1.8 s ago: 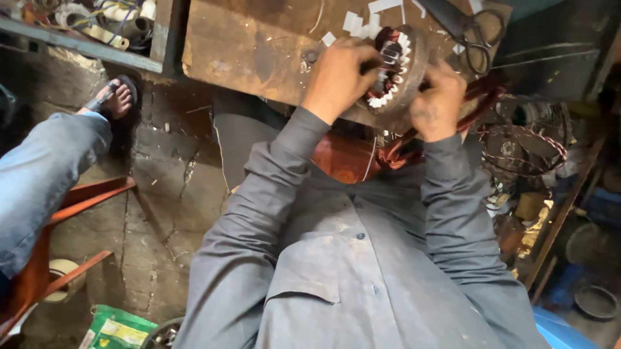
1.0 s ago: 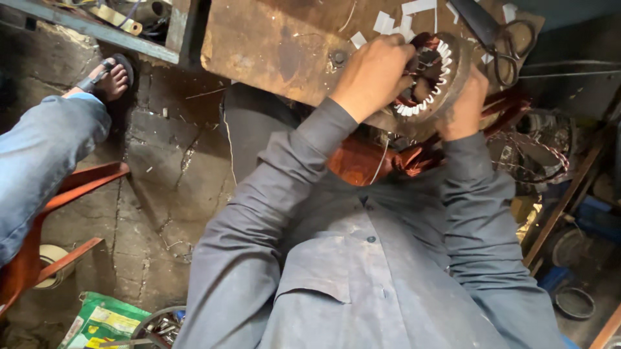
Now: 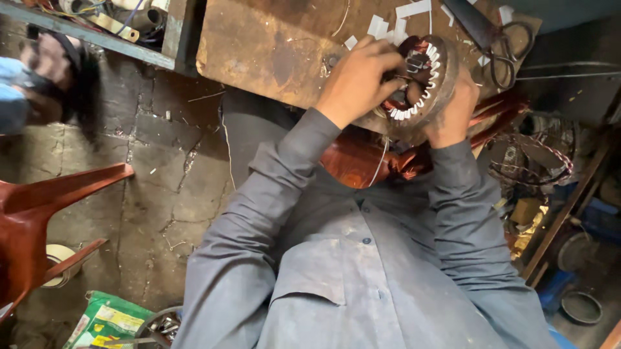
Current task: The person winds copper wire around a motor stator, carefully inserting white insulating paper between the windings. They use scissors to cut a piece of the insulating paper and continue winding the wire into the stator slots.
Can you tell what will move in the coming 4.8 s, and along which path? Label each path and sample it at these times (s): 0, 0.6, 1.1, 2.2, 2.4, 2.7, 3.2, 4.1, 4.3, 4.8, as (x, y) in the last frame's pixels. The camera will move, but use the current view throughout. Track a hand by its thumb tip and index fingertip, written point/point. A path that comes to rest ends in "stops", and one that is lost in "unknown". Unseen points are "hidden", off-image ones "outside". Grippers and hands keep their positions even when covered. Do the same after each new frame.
motor stator with copper windings: (420, 81) (416, 81) (419, 81) (414, 80) (413, 80) (412, 76) (410, 74) (409, 77) stops
left hand: (399, 85)/(397, 71) (392, 81)/(391, 71) (395, 82)/(389, 62) (379, 80)/(386, 56) (392, 82)/(393, 65) (388, 76)/(388, 65) (386, 71)/(386, 58) (377, 75)/(385, 65) (378, 78)/(381, 67) (379, 84)/(386, 56)
right hand: (410, 83)/(429, 58) (418, 86)/(433, 64) (412, 80)/(426, 72) (408, 80)/(428, 51) (404, 79)/(417, 61) (405, 82)/(417, 63) (402, 77)/(416, 56) (406, 88)/(413, 76) (435, 65)/(428, 60) (412, 75)/(412, 60)

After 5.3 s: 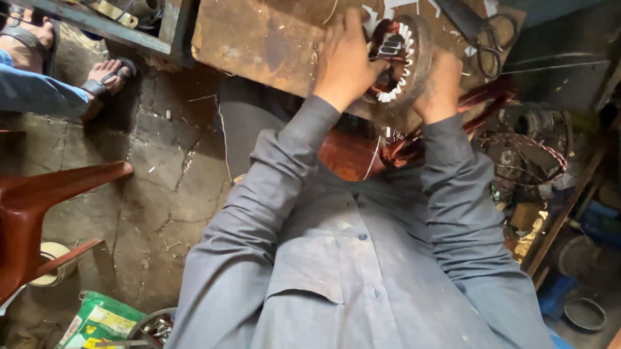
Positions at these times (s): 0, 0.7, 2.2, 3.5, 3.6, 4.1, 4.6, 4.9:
motor stator with copper windings: (400, 62) (380, 59) (367, 67) stops
left hand: (379, 61)/(360, 21) (387, 50)/(391, 15) (355, 53)/(380, 19) (371, 56)/(380, 21) (370, 51)/(379, 18) (361, 48)/(380, 21) (362, 56)/(375, 25) (377, 51)/(382, 22)
right hand: (407, 60)/(408, 55) (391, 63)/(407, 43) (392, 57)/(404, 46) (386, 62)/(399, 59) (391, 61)/(404, 52) (388, 63)/(398, 58) (387, 61)/(400, 54) (386, 68)/(397, 62)

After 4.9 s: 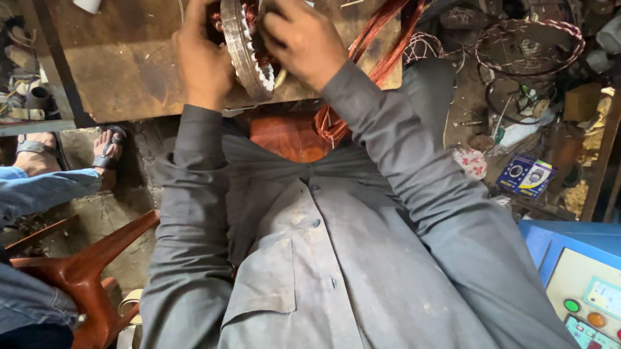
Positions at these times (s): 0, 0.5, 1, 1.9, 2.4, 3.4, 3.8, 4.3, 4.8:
motor stator with copper windings: (245, 47) (248, 47) (245, 40) (231, 40) (232, 45) (239, 48) (242, 48) (225, 49) (206, 65)
small white insulating paper piece: hidden hidden hidden hidden (295, 10) (295, 10) (295, 10) (295, 10) (295, 61)
left hand: (245, 23)/outside (227, 34)/outside (246, 32)/outside (243, 28)/outside (247, 30)/(227, 1) (228, 25)/outside (228, 30)/(217, 6) (244, 27)/(212, 3) (197, 93)/(162, 75)
right hand: (268, 35)/(272, 24) (262, 28)/(270, 20) (263, 22)/(273, 19) (260, 29)/(270, 25) (269, 37)/(282, 30) (262, 31)/(278, 27) (266, 26)/(277, 29) outside (296, 15)/outside

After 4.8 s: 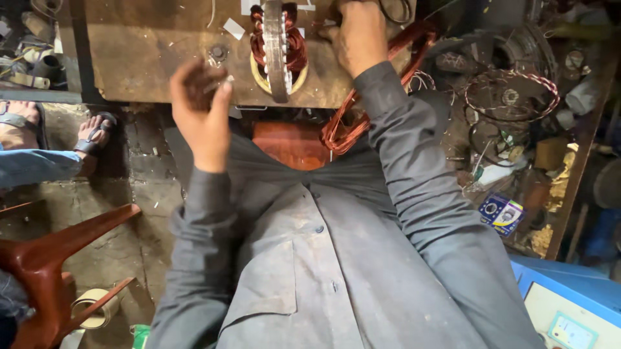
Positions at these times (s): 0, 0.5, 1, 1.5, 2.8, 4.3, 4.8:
large black scissors: (393, 7) (393, 7) (393, 7) outside (360, 146) (359, 149) (370, 148)
small white insulating paper piece: (335, 67) (331, 116) (303, 138) (311, 119) (354, 100) (347, 104) (344, 114)
left hand: (227, 84)/(199, 61) (305, 151)/(299, 130) (305, 142)/(295, 124) (307, 123)/(300, 98) (347, 104)/(345, 80) (339, 107)/(337, 90) (335, 105)/(352, 81)
right hand: (326, 30)/(340, 12) (346, 118)/(349, 108) (371, 62)/(376, 41) (430, 5)/outside (340, 190)/(343, 163) (341, 189)/(343, 164) (344, 192)/(350, 155)

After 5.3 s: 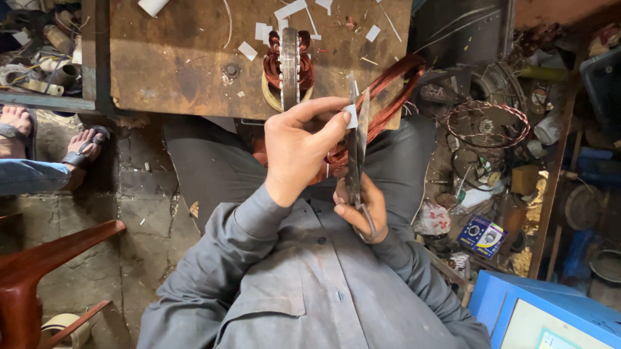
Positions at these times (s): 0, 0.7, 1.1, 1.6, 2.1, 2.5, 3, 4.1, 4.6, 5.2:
large black scissors: (355, 163) (354, 159) (356, 160) (358, 159) (356, 158) (357, 159) (392, 81) (363, 20) stops
small white insulating paper piece: (350, 116) (347, 118) (342, 122) (345, 120) (350, 116) (348, 115) (315, 142) (325, 155) (328, 182) (339, 186)
left hand: (343, 115)/(344, 101) (341, 118)/(342, 105) (331, 120)/(341, 111) (343, 120)/(341, 104) (342, 115)/(341, 105) (343, 118)/(342, 105) (317, 142)/(314, 119) (317, 154)/(318, 148) (317, 179)/(320, 170) (293, 147)/(276, 132)
right hand: (336, 209)/(337, 172) (337, 202)/(338, 176) (337, 207)/(337, 175) (337, 205)/(338, 172) (336, 206)/(337, 169) (335, 202)/(338, 175) (380, 125)/(408, 95) (324, 159)/(327, 143) (331, 186)/(335, 173) (344, 186)/(348, 183)

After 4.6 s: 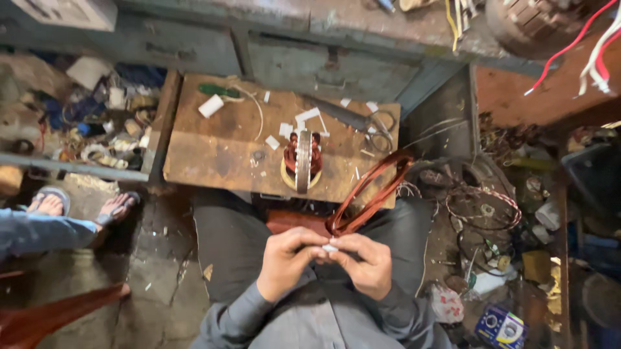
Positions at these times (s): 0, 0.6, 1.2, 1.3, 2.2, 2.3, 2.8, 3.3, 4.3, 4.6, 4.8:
small white insulating paper piece: (330, 249) (340, 254) (329, 250) (327, 241) hidden hidden hidden (307, 182) stops
left hand: (321, 246)/(323, 239) (301, 219)/(289, 206) (290, 165)/(274, 139) (293, 163)/(279, 139) (298, 167)/(291, 158) (302, 167)/(292, 157) (306, 171)/(290, 156) (303, 170)/(289, 155) (286, 168)/(296, 158) (285, 176)/(291, 162) (286, 183)/(290, 167)
right hand: (332, 252)/(336, 241) (344, 254)/(347, 251) (332, 251)/(337, 246) (331, 243)/(335, 237) (313, 183)/(319, 183) (314, 182)/(318, 182) (312, 184)/(319, 182) (311, 183)/(312, 179) (311, 183)/(310, 181) (313, 180)/(319, 176) (309, 184)/(314, 178)

